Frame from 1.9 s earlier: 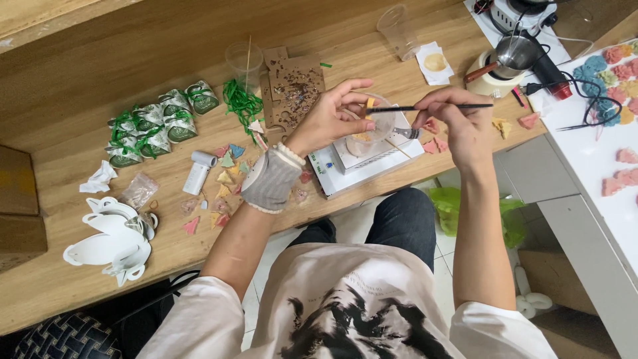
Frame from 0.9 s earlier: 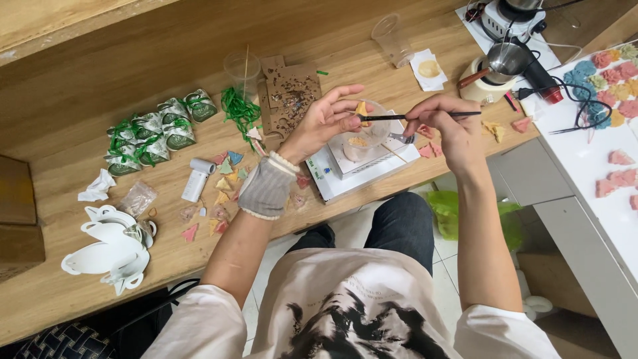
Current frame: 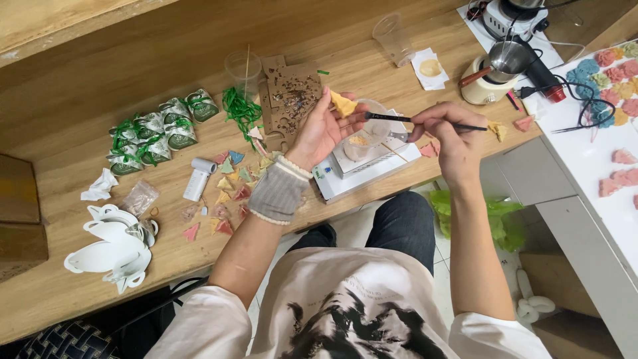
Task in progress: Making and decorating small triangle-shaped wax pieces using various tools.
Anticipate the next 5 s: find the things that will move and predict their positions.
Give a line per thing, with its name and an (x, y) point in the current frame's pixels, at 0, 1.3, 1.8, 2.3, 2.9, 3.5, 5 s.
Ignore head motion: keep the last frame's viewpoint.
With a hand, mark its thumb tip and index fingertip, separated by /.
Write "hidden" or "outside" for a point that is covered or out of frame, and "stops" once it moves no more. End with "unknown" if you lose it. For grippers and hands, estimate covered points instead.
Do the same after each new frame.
black paintbrush: (426, 122) (418, 129) (405, 146) (411, 132) (427, 126) (426, 119) (426, 134)
yellow triangle wax piece: (343, 104) (359, 101) (357, 102) (356, 102) (364, 107) (364, 115) (359, 115)
left hand: (327, 89)/(355, 97) (344, 92)/(355, 92) (344, 92)/(352, 93) (343, 93)/(353, 92) (351, 88)/(365, 89) (364, 121)/(377, 101) (361, 133)/(364, 106)
right hand: (431, 124)/(415, 122) (418, 131)/(406, 127) (405, 150)/(394, 148) (419, 135)/(405, 131) (431, 128)/(414, 126) (439, 123)/(422, 121) (428, 137)/(414, 136)

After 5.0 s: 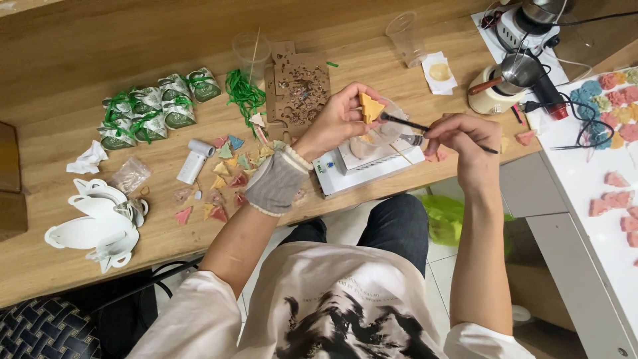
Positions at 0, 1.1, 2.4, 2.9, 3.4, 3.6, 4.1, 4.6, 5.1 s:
black paintbrush: (439, 133) (439, 128) (438, 130) (496, 134) (468, 143) (456, 135) (471, 138) (496, 148) (528, 191)
yellow triangle wax piece: (371, 108) (374, 103) (376, 107) (314, 119) (186, 234) (179, 232) (167, 212) stops
left hand: (371, 126)/(377, 99) (362, 92)/(373, 94) (380, 116)/(386, 103) (310, 117)/(312, 112) (184, 232)/(179, 228) (172, 233)/(170, 226) (166, 217)/(165, 210) (254, 185)/(252, 188) (280, 174)/(279, 165)
right hand: (440, 136)/(426, 134) (444, 138)/(429, 137) (443, 136)/(429, 135) (511, 144)/(494, 139) (506, 166)/(494, 174) (490, 161)/(483, 172) (503, 173)/(498, 185) (537, 181)/(520, 182) (545, 193)/(525, 194)

